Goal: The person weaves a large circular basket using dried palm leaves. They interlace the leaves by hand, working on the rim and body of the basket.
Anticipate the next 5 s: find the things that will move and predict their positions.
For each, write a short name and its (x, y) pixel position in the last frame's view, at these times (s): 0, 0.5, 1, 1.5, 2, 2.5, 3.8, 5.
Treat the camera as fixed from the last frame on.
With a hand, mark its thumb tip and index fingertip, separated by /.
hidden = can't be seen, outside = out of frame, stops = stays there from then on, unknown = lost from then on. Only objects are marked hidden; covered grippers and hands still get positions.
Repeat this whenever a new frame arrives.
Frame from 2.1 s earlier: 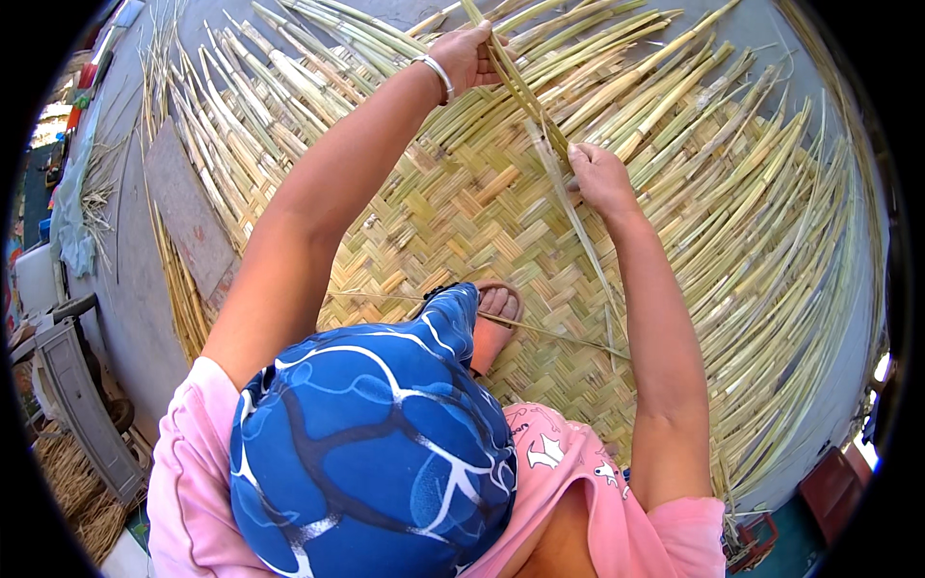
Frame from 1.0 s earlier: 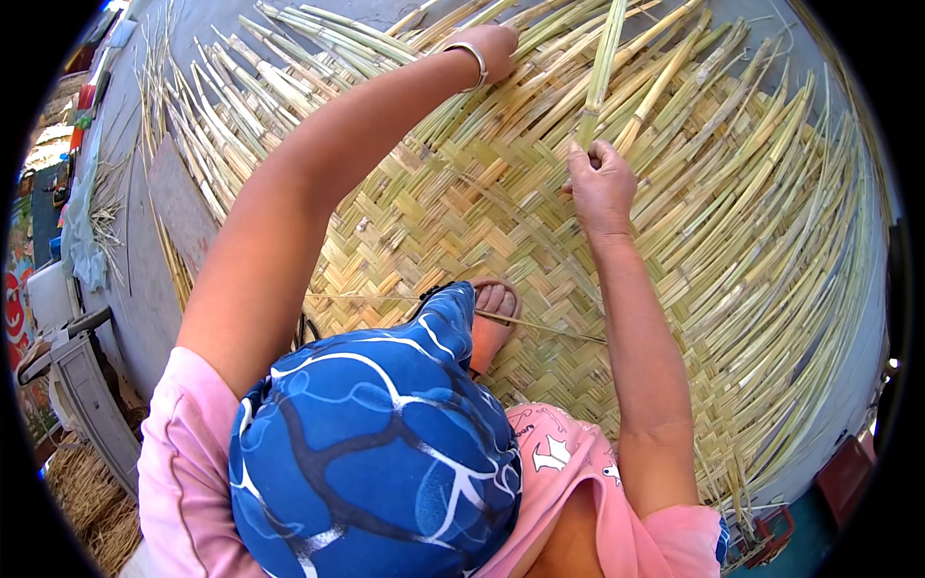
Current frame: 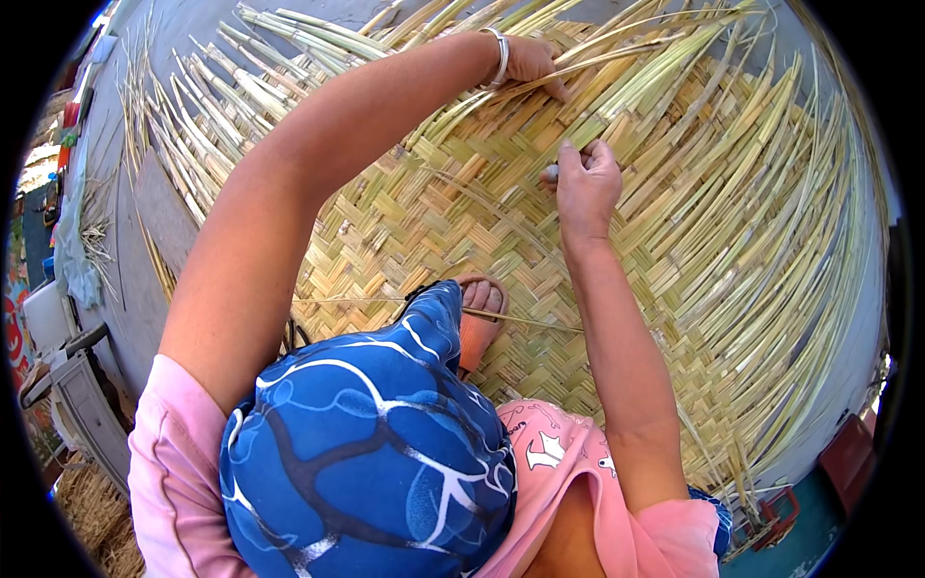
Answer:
flat green palm leaf strip: (639, 81) (638, 85) (620, 90) (624, 92) (516, 53) (410, 37) (423, 51) (423, 51)
left hand: (569, 100)/(567, 84) (550, 95)/(551, 84) (565, 102)/(559, 87) (554, 100)/(552, 82) (555, 109)/(565, 99) (436, 62)/(442, 57) (487, 159)/(471, 147) (484, 166)/(464, 155)
right hand: (567, 141)/(565, 151) (565, 139)/(564, 150) (563, 136)/(561, 146) (560, 135)/(560, 145) (543, 136)/(548, 129) (558, 106)/(556, 103) (546, 107)/(550, 109) (541, 111)/(546, 112)

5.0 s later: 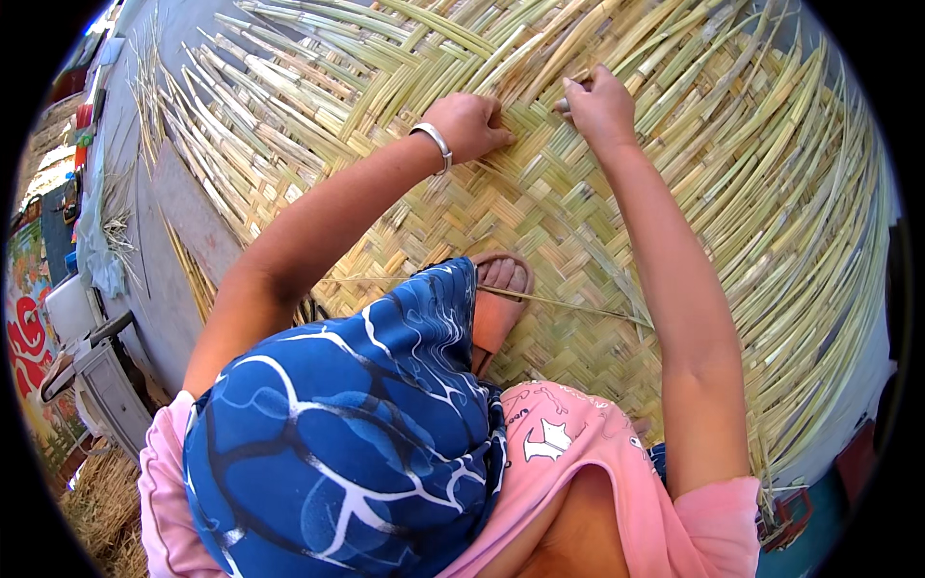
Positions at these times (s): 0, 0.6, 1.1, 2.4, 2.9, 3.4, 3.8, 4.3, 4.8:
flat green palm leaf strip: (438, 25) (430, 17) (423, 19) outside outside (418, 19) (394, 14) hidden hidden
long yellow-green palm leaf strip: hidden hidden hidden hidden hidden hidden hidden (579, 218) (635, 181)
left hand: (507, 139)/(486, 128) outside/(408, 6) (422, 3)/(425, 9) (490, 2)/outside (482, 1)/(482, 4) (420, 8)/(426, 4) (392, 11)/outside (565, 206)/(561, 222) (581, 107)/(583, 119)
right hand: (565, 81)/(570, 83) (578, 135)/(568, 114) (573, 119)/(565, 105) (489, 30)/(493, 37) (485, 32)/(487, 36) (485, 47)/(485, 41) (509, 127)/(510, 101) (603, 247)/(601, 224) (697, 290)/(700, 270)

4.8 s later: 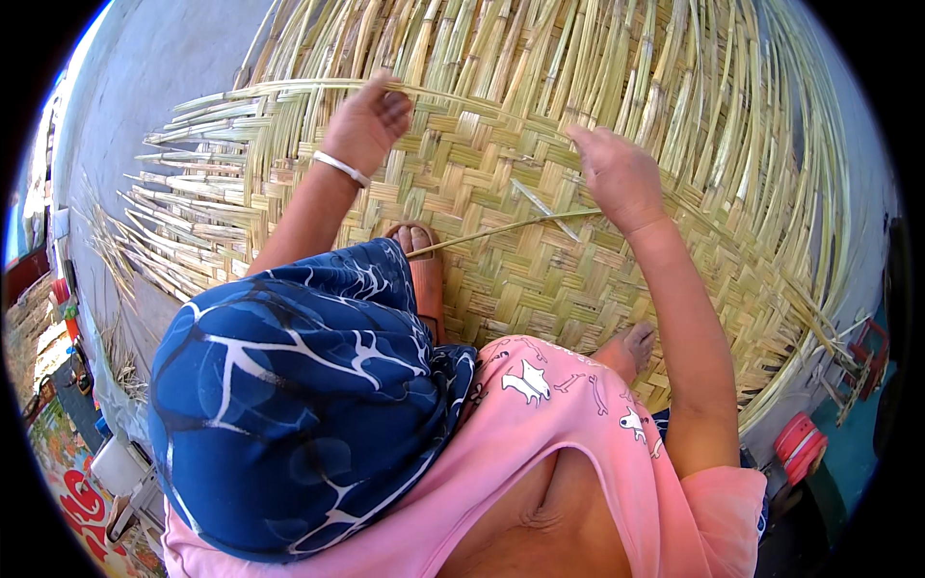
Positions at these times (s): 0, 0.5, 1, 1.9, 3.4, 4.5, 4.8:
long yellow-green palm leaf strip: (455, 100) (448, 104) (467, 85) (603, 33) (567, 27) (556, 39) (553, 43)
left hand: (380, 76)/(391, 84) (400, 81)/(405, 77) (352, 33)/(358, 34) (456, 32)/(432, 22) (522, 28)/(512, 46) (531, 72)/(532, 83) (516, 72)/(514, 75)
right hand: (588, 154)/(578, 135) (579, 157)/(590, 175) (599, 175)/(595, 175) (570, 79)/(575, 73) (548, 60)/(545, 54) (543, 54)/(543, 52) (547, 53)/(540, 48)

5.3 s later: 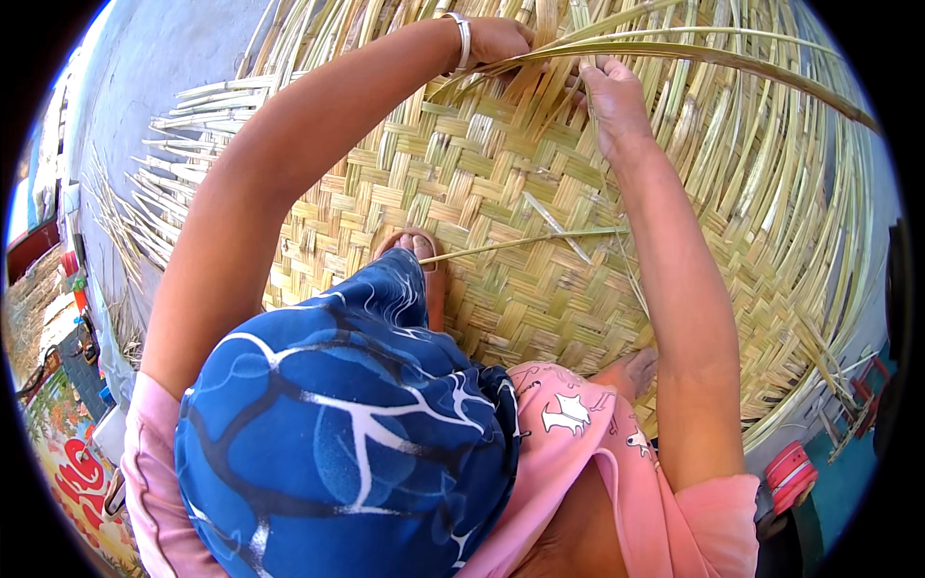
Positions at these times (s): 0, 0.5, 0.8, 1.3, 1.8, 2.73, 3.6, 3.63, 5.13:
long yellow-green palm leaf strip: hidden hidden hidden (372, 62) (343, 51) (372, 74) (334, 47) (344, 41) outside
left hand: (553, 70)/(542, 70) (545, 24)/(554, 44) (528, 10)/(535, 13) (378, 54)/(381, 53) (367, 45)/(371, 47) (355, 65)/(357, 65) (304, 48)/(324, 38) (314, 45)/(331, 36) (356, 21)/(349, 21)
right hand: (578, 60)/(570, 54) (565, 82)/(562, 73) (557, 92)/(551, 89) (550, 114)/(562, 129) (571, 115)/(582, 130) (552, 117)/(568, 128) (412, 76)/(424, 74) (412, 75)/(425, 72) (430, 60)/(446, 72)

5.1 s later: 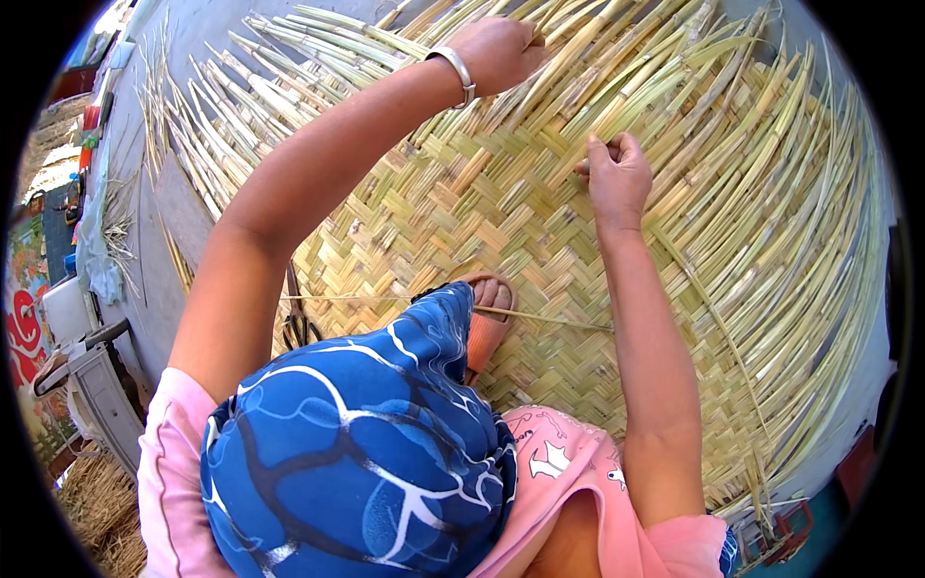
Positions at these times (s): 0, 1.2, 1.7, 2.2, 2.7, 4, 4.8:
long yellow-green palm leaf strip: (647, 87) (634, 76) hidden hidden hidden (415, 36) outside
left hand: (547, 56)/(533, 46) (592, 93)/(583, 76) (568, 60)/(575, 58) (522, 44)/(527, 52) (524, 53)/(536, 56) (387, 20)/(397, 23) (499, 28)/(496, 21)
right hand: (592, 136)/(599, 154) (582, 131)/(588, 133) (571, 129)/(581, 123) (570, 129)/(576, 130) (571, 131)/(577, 130) (473, 73)/(483, 64) (494, 62)/(503, 76)

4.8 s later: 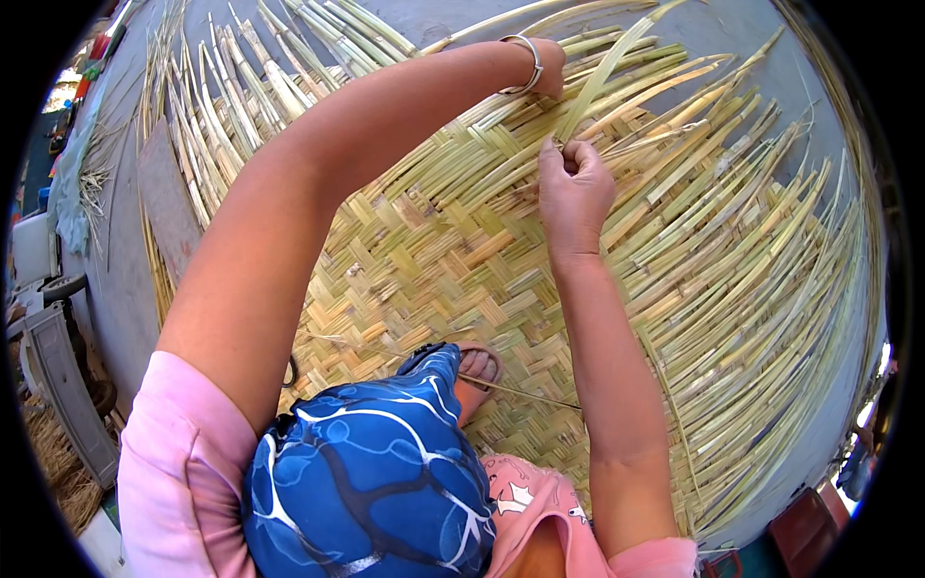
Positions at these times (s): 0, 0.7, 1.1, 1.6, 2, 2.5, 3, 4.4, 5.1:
long yellow-green palm leaf strip: (601, 72) (609, 91) (495, 78) (461, 75) (450, 77) hidden hidden hidden hidden
long pale palm leaf strip: (671, 405) (671, 405) (671, 405) (671, 405) (671, 405) (671, 405) (679, 403) (704, 284) (677, 430)
left hand: (551, 91)/(548, 80) (562, 74)/(555, 84) (506, 60)/(512, 59) (467, 74)/(468, 60) (476, 152)/(460, 116) (574, 216)/(584, 195) (641, 341)/(645, 329) (659, 324)/(661, 313) (655, 317)/(662, 306)
right hand: (548, 144)/(550, 158) (547, 137)/(546, 149) (531, 129)/(538, 135) (526, 149)/(523, 141) (519, 188)/(517, 162) (661, 357)/(652, 348) (670, 394)/(671, 387) (697, 332)/(686, 317) (667, 380)/(672, 368)

